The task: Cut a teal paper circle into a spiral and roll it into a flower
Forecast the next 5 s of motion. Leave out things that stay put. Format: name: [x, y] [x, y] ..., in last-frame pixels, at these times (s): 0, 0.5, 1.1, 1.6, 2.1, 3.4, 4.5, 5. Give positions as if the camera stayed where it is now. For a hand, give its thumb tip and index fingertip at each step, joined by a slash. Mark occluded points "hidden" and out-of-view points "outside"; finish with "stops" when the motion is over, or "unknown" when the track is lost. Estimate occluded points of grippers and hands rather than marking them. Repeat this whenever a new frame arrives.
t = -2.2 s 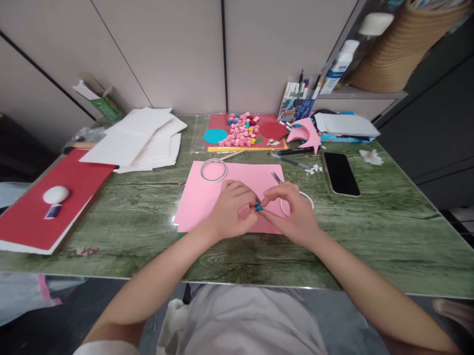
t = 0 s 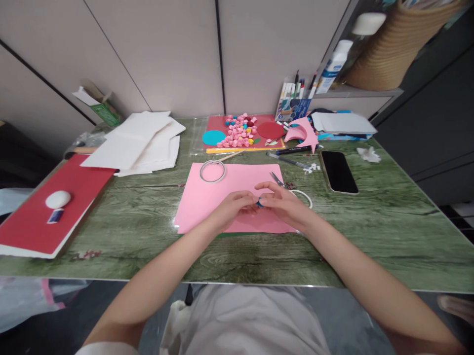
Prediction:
small rolled teal paper flower: [259, 203] [260, 202] [259, 196] [257, 194] [259, 196] [265, 201] [252, 195] [253, 195]
left hand: [259, 199]/[258, 205] [257, 196]/[257, 206] [263, 201]/[258, 200] [259, 199]/[260, 195] [258, 196]/[260, 197] [258, 216]/[257, 196] [255, 196]/[251, 191] [256, 197]/[252, 193]
right hand: [261, 201]/[257, 189] [262, 200]/[258, 188] [262, 198]/[264, 183] [261, 196]/[265, 180] [263, 193]/[261, 185] [266, 204]/[255, 195] unknown

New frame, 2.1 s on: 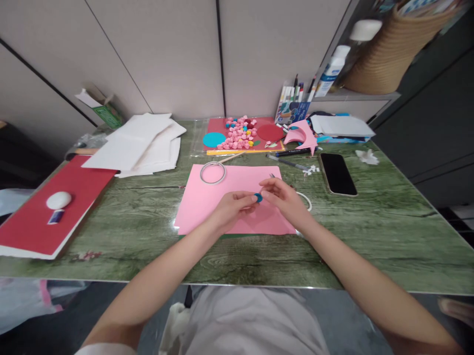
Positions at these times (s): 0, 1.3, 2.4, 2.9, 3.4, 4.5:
left hand: [258, 198]/[260, 198] [258, 217]/[257, 197] [255, 198]/[251, 192] [256, 199]/[252, 194] [253, 196]/[249, 190] [255, 196]/[252, 192]
right hand: [263, 194]/[260, 186] [266, 205]/[255, 197] unknown

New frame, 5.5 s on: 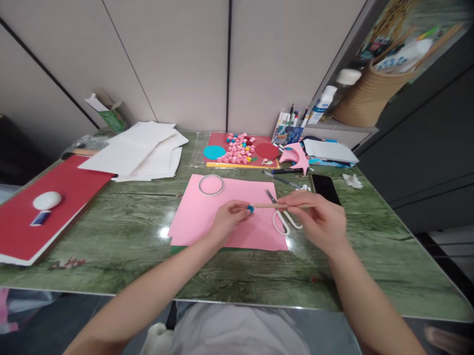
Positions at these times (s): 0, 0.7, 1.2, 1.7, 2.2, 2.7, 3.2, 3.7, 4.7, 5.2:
wooden pencil: [280, 206] [276, 206] [275, 206] [272, 210] [270, 218] [266, 223] [263, 229] [253, 230] [255, 233] [248, 231]
right hand: [290, 210]/[287, 206] [285, 209]/[281, 204] [284, 207]/[280, 203] [278, 216]/[275, 212] [273, 222]/[266, 217] [266, 227]/[262, 224] [260, 229]/[261, 235] [256, 234]/[245, 230] [253, 236]/[246, 235] [252, 234]/[244, 231]

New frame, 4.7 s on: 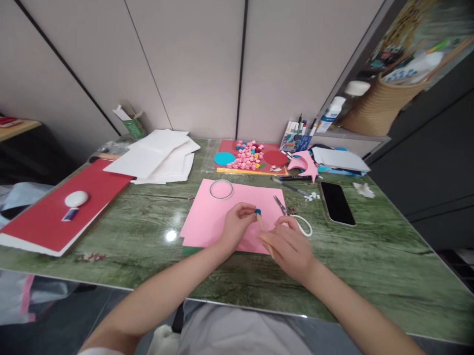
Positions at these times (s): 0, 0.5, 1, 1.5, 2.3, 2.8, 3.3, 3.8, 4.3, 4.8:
right hand: [263, 240]/[257, 238] [262, 238]/[254, 234] [259, 241]/[267, 247] [259, 242]/[265, 246] [260, 242]/[262, 240] [262, 244]/[274, 247] [262, 241]/[273, 246] [265, 235]/[258, 235] [264, 236]/[262, 240] [262, 239]/[264, 243]

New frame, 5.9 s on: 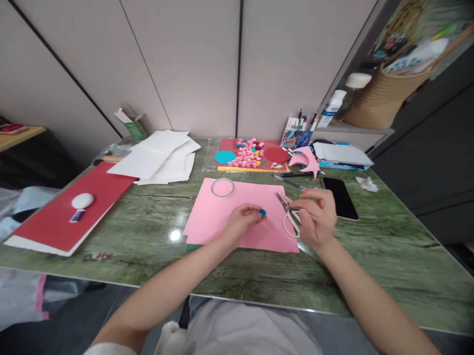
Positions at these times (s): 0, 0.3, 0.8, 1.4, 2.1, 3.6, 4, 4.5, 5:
small rolled teal paper flower: [263, 212] [264, 211] [266, 210] [265, 211] [260, 206] stops
wooden pencil: [295, 209] [282, 205] [283, 212] [281, 209] stops
left hand: [263, 215]/[260, 209] [264, 216]/[262, 209] [264, 215]/[261, 206] [265, 215]/[263, 209] [260, 208]/[255, 201] stops
right hand: [302, 211]/[291, 208] [271, 208]/[267, 203] [265, 214]/[260, 211] [266, 212]/[262, 210] stops

